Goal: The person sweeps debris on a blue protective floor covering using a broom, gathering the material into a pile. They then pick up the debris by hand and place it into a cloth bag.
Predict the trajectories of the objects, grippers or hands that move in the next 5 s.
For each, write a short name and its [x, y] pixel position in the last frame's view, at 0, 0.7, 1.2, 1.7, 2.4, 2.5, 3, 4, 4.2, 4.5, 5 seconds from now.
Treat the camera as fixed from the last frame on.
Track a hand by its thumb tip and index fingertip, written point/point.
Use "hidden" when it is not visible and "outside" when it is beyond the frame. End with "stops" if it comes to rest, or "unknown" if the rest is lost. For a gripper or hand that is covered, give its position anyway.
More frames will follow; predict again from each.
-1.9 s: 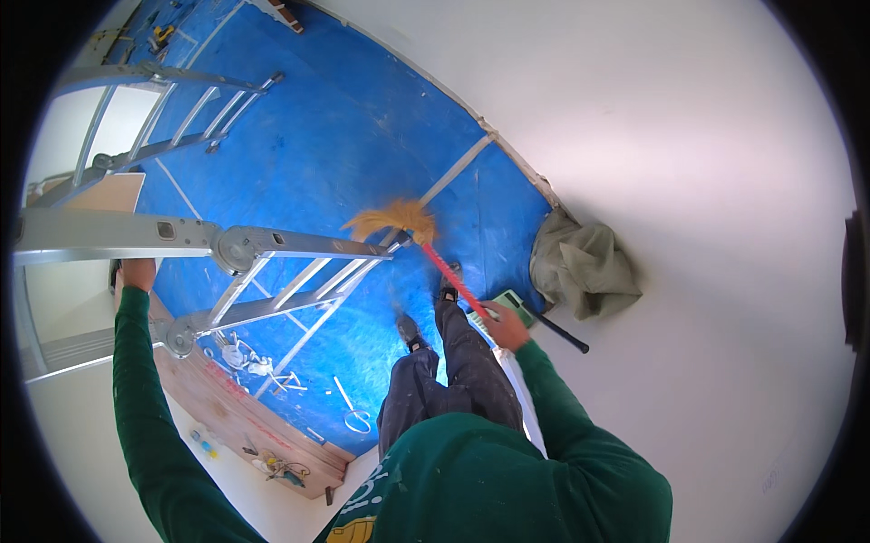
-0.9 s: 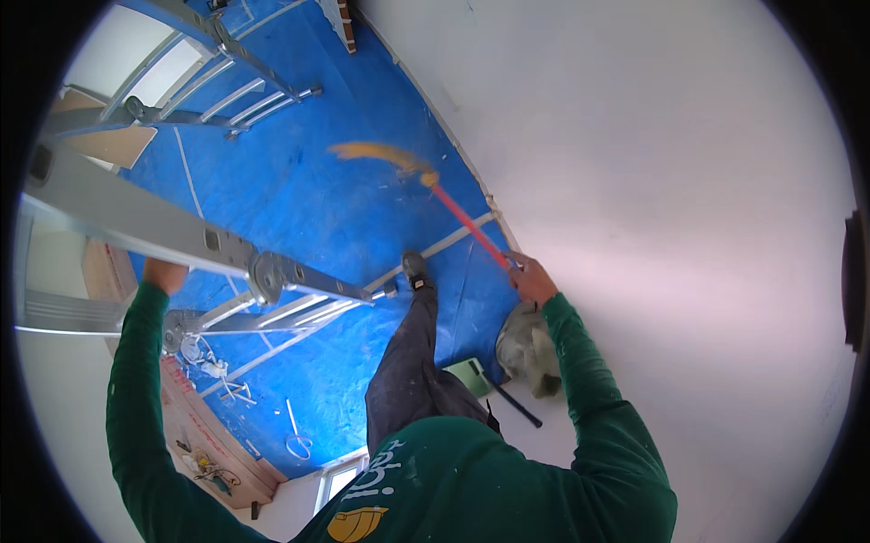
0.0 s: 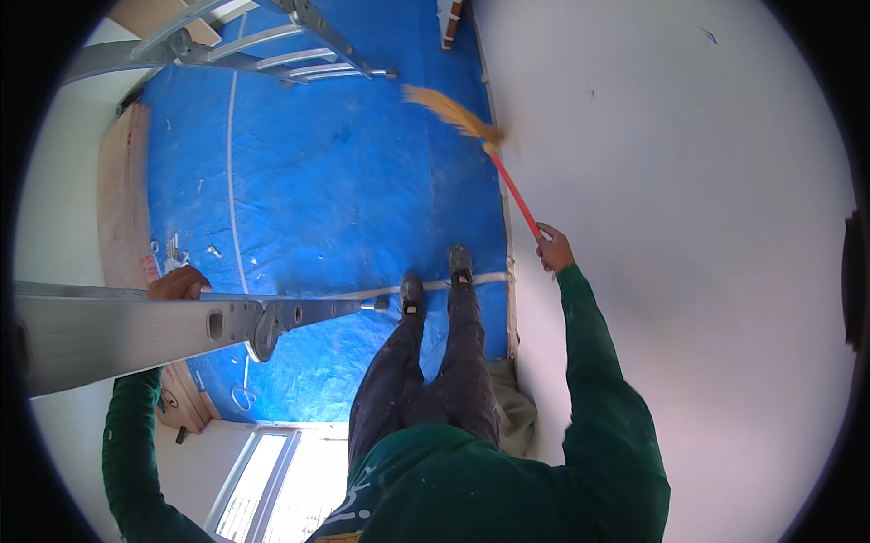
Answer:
straw broom with red handle: [491, 149] [404, 138] [366, 170] [420, 164] [288, 227] [315, 190] [379, 133] [347, 106] [283, 132] [284, 130] [396, 195]
left hand: [199, 283]/[199, 293] [200, 304]/[201, 298] [201, 305]/[202, 301] [202, 300]/[202, 298] [201, 299]/[201, 299] [200, 303]/[201, 299] [200, 313]/[203, 304] [201, 322]/[202, 309] [200, 324]/[200, 310] [201, 320]/[201, 309] [204, 315]/[206, 307]
right hand: [534, 238]/[532, 230] [492, 216]/[490, 205] [385, 215]/[388, 205] [488, 267]/[489, 251] [347, 272]/[343, 263] [400, 255]/[397, 238] [381, 188]/[384, 186] [343, 162]/[349, 155] [304, 167]/[307, 158] [353, 188]/[358, 177] [394, 253]/[395, 249]

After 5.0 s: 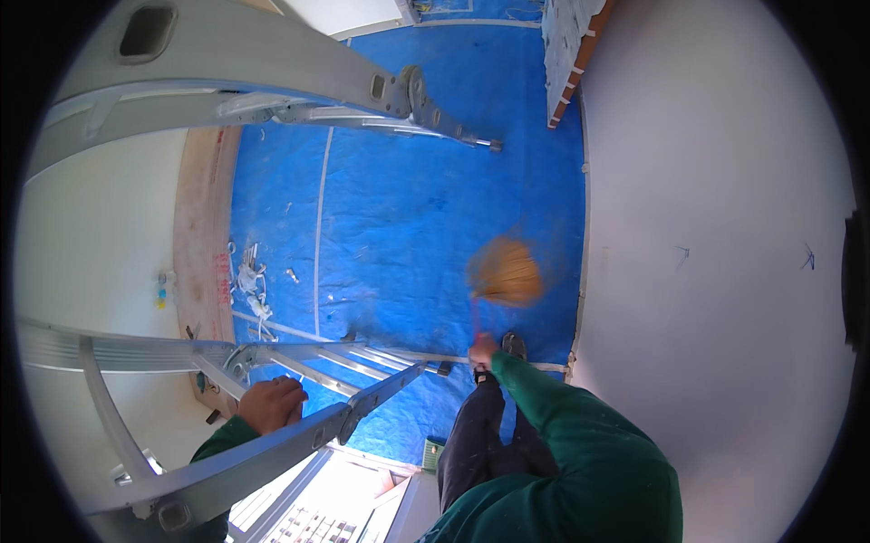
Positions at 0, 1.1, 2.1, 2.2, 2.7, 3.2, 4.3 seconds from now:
straw broom with red handle: [483, 292] [407, 280] [509, 464] [522, 483] [432, 446] [390, 505] [411, 499]
green dustpan with black handle: [434, 453] [434, 453] [434, 453] [434, 453] [434, 453] [434, 453] [444, 480]
left hand: [299, 408]/[302, 402] [275, 416]/[272, 404] [572, 398]/[581, 391] [584, 390]/[592, 381] [606, 433]/[608, 424] [568, 478]/[572, 470] outside
right hand: [470, 347]/[472, 343] [486, 257]/[494, 258] [493, 389]/[486, 392] [501, 425]/[498, 423] [440, 424]/[443, 420] [406, 482]/[400, 474] [390, 489]/[390, 478]

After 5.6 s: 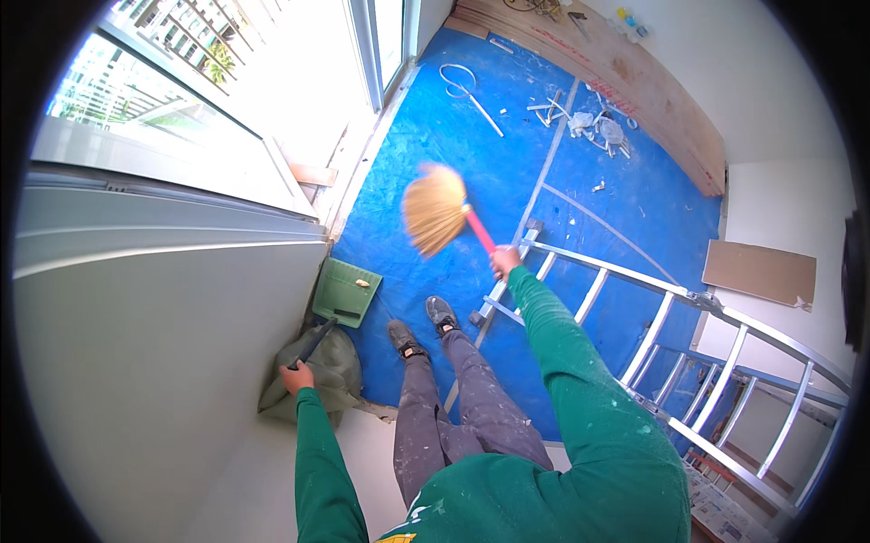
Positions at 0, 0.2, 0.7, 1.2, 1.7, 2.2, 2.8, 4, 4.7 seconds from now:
straw broom with red handle: [465, 209] [495, 175] [355, 204] [470, 125] [389, 100] [515, 73] [463, 65] [483, 6] [557, 8]
left hand: [297, 360]/[285, 366] [302, 373]/[294, 378] [302, 387]/[301, 395] [313, 422]/[305, 437] [312, 251]/[304, 254] unknown
right hand: [489, 256]/[488, 249] [516, 246]/[518, 235] [425, 277]/[421, 264] [479, 170]/[480, 167] [429, 165]/[434, 165] [530, 117]/[528, 113] [494, 100]/[493, 98] [481, 29]/[481, 32] [566, 34]/[565, 38]

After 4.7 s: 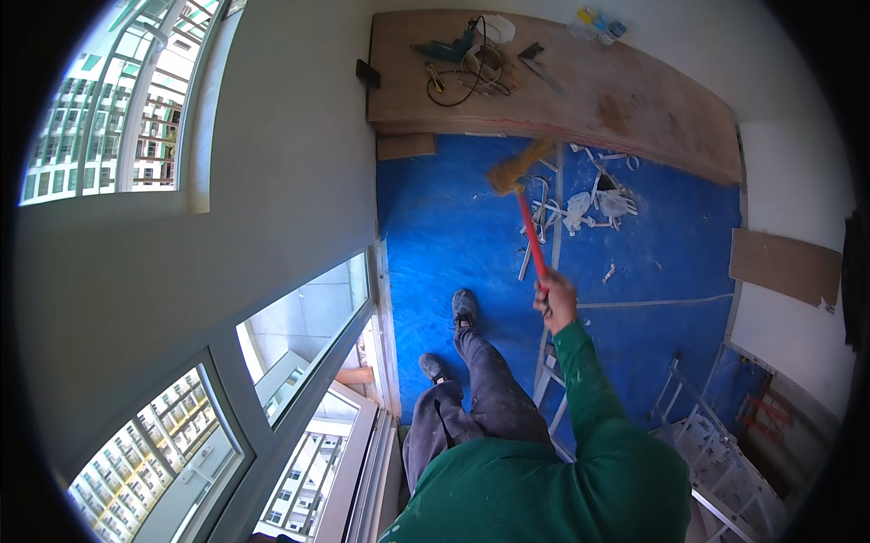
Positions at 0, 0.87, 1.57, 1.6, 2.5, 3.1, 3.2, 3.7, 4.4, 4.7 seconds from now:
straw broom with red handle: [519, 189] [416, 214] [430, 276] [423, 283] [543, 320] [588, 287] [613, 278] [561, 440] [559, 328] [576, 364]
left hand: outside outside outside outside [187, 521]/outside [176, 527]/[143, 502] [178, 509]/[147, 493] [360, 432]/[328, 416] [325, 391]/[308, 371] [308, 397]/[294, 380]
right hand: [544, 280]/[543, 271] [460, 270]/[459, 267] [478, 364]/[483, 346] [467, 365]/[470, 347] [545, 423]/[552, 406] [583, 336]/[587, 328] [601, 332]/[607, 323] [537, 530]/[540, 527] [530, 360]/[528, 359] [520, 449]/[521, 446]

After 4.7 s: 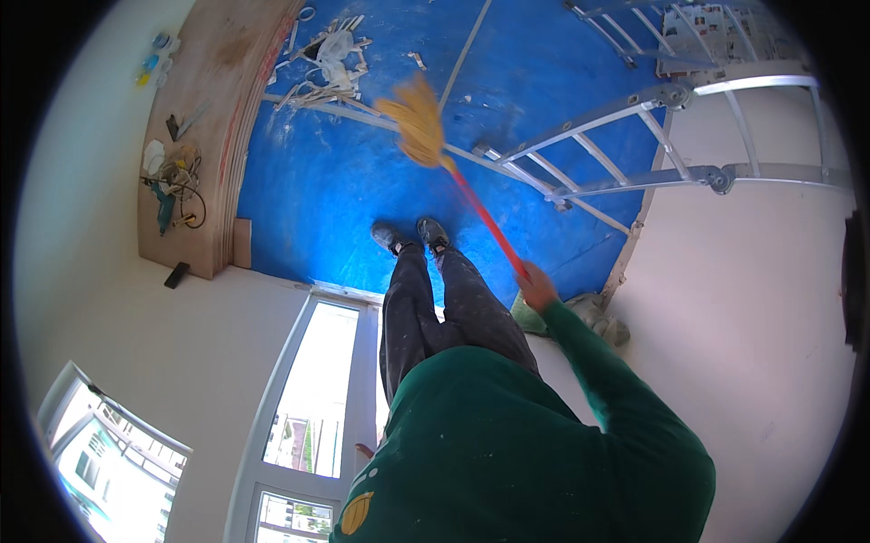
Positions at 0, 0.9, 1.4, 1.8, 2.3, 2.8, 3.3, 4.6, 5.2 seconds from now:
straw broom with red handle: [447, 164] [412, 101] [564, 83] [461, 53] [572, 37] [432, 54] outside outside [333, 2]
left hand: [363, 428]/[355, 426] [371, 422]/[369, 420] [376, 414]/[375, 411] [369, 373]/[368, 367] [350, 321]/[351, 316] [313, 319]/[315, 312] [333, 312]/[338, 303] [385, 308]/[387, 298] [394, 315]/[394, 306]
right hand: [516, 273]/[519, 266] [484, 173]/[488, 167] [548, 117]/[555, 122] [487, 81]/[489, 83] [627, 88]/[624, 83] [435, 97]/[440, 98] [592, 50]/[586, 42] outside outside

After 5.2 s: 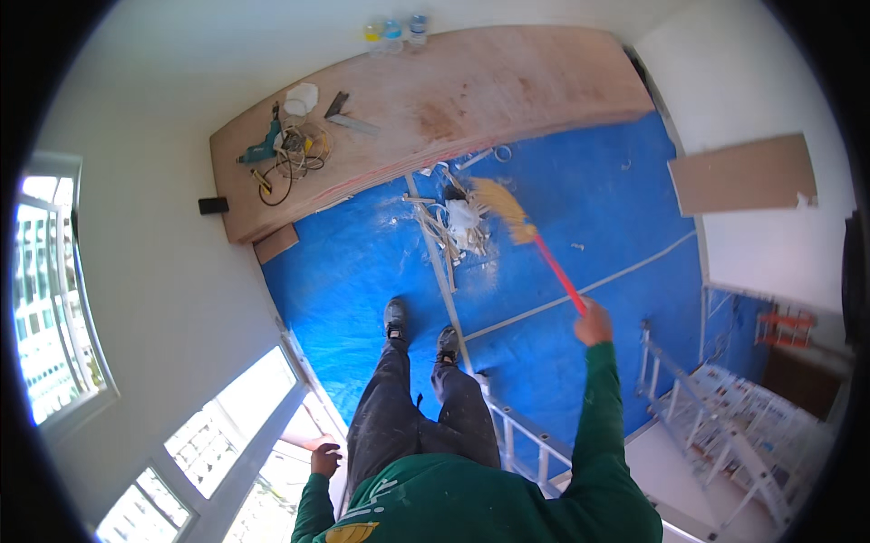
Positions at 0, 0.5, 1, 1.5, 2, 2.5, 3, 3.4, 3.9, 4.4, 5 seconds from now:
straw broom with red handle: [531, 233] [526, 172] [458, 212] [307, 260] [338, 213] [308, 237] [405, 222] [429, 181] [520, 171] [495, 182] [456, 166]
left hand: [335, 455]/[339, 448] [355, 474]/[356, 467] [408, 464]/[410, 458] [394, 460]/[396, 451] [397, 487]/[397, 479] [385, 476]/[386, 468] [393, 476]/[396, 468] [382, 469]/[386, 461] [406, 447]/[409, 445] stops
right hand: [582, 313]/[580, 295] [542, 203]/[545, 194] [537, 240]/[526, 231] [448, 234]/[415, 231] [400, 206]/[396, 204] [403, 194]/[392, 193] [504, 207]/[489, 200] [516, 174]/[505, 171] [642, 218]/[634, 202] [530, 209]/[528, 201] [558, 180]/[541, 171]

